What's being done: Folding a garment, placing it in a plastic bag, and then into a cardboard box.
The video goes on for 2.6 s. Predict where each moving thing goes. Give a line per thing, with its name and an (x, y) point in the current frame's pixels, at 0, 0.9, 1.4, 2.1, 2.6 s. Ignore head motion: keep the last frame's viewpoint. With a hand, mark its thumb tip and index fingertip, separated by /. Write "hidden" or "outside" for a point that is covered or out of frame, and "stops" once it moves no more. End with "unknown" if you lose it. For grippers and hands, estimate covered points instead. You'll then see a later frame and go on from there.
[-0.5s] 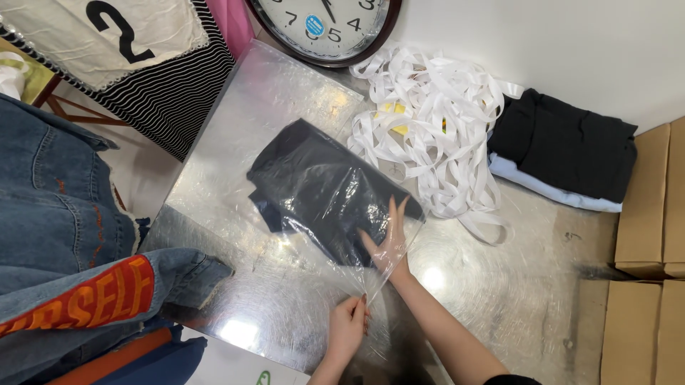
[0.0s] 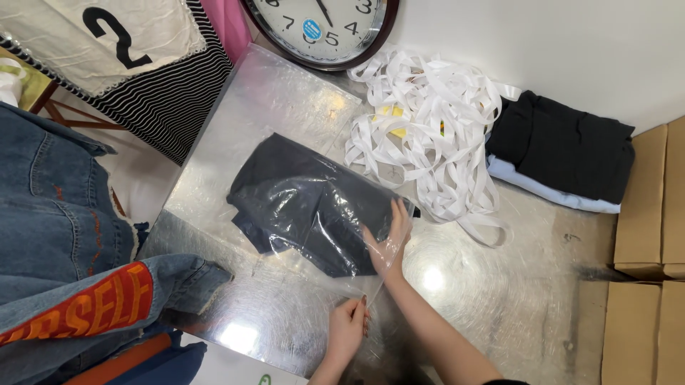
dark folded garment: (312, 205) (310, 211) (310, 211) (318, 216) (310, 226)
clear plastic bag: (316, 216) (309, 218) (310, 219) (321, 227) (310, 233)
left hand: (364, 298)/(366, 320) (364, 295)/(368, 318) (363, 296)/(369, 318) (258, 192)/(232, 188) (241, 220)/(241, 227)
right hand: (362, 225)/(392, 200) (395, 206)/(389, 199) (386, 223)/(387, 229) (385, 236)/(386, 233) (378, 203)/(378, 207)

